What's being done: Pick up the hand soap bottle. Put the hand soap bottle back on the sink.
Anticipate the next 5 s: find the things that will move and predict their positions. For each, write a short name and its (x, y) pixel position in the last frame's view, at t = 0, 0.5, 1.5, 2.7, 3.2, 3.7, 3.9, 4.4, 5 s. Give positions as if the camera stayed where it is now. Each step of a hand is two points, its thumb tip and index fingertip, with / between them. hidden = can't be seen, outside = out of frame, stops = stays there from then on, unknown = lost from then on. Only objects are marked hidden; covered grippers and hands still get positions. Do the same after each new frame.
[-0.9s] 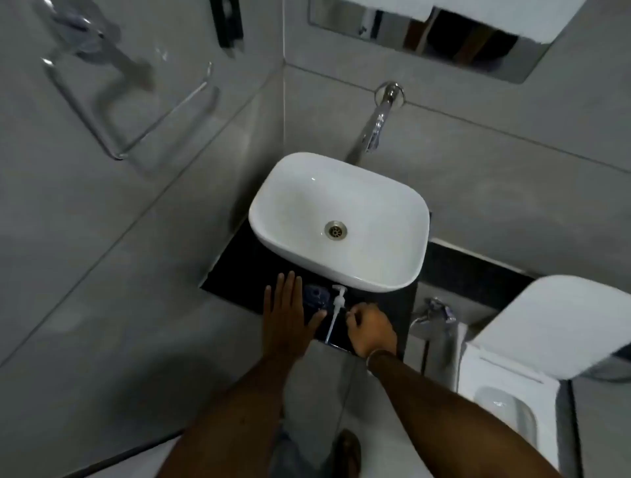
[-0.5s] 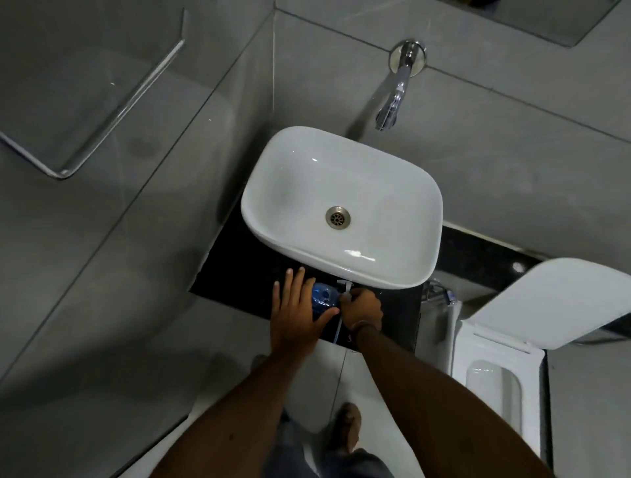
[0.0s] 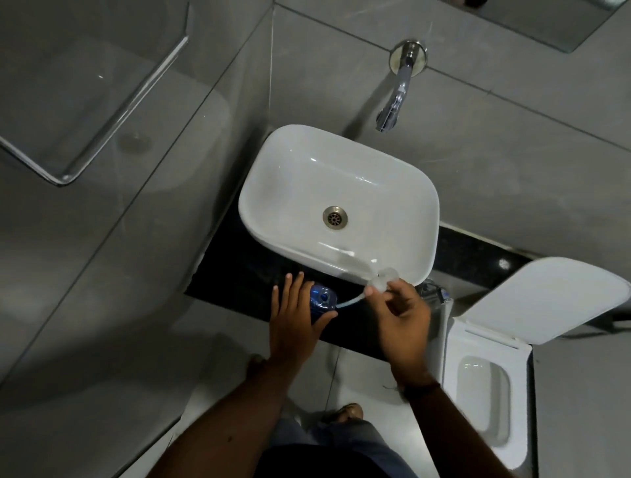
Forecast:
blue hand soap bottle: (322, 299) (321, 300) (321, 300) (320, 297) (321, 299) (321, 300) (321, 300) (321, 301) (305, 291)
white soap pump with tube: (373, 289) (344, 287) (327, 297) (327, 296) (325, 298) (325, 298) (325, 298) (327, 297) (309, 288)
left hand: (335, 309)/(308, 283) (334, 309)/(307, 283) (318, 304)/(307, 285) (322, 304)/(307, 286) (316, 306)/(307, 283) (323, 309)/(307, 284) (322, 309)/(307, 284) (334, 310)/(310, 285) (318, 297)/(293, 273)
right hand: (369, 292)/(376, 288) (338, 292)/(342, 281) (318, 320)/(330, 291) (307, 307)/(327, 296) (312, 308)/(328, 286) (321, 309)/(327, 287) (318, 311)/(325, 288) (339, 300)/(330, 296) (320, 288)/(313, 285)

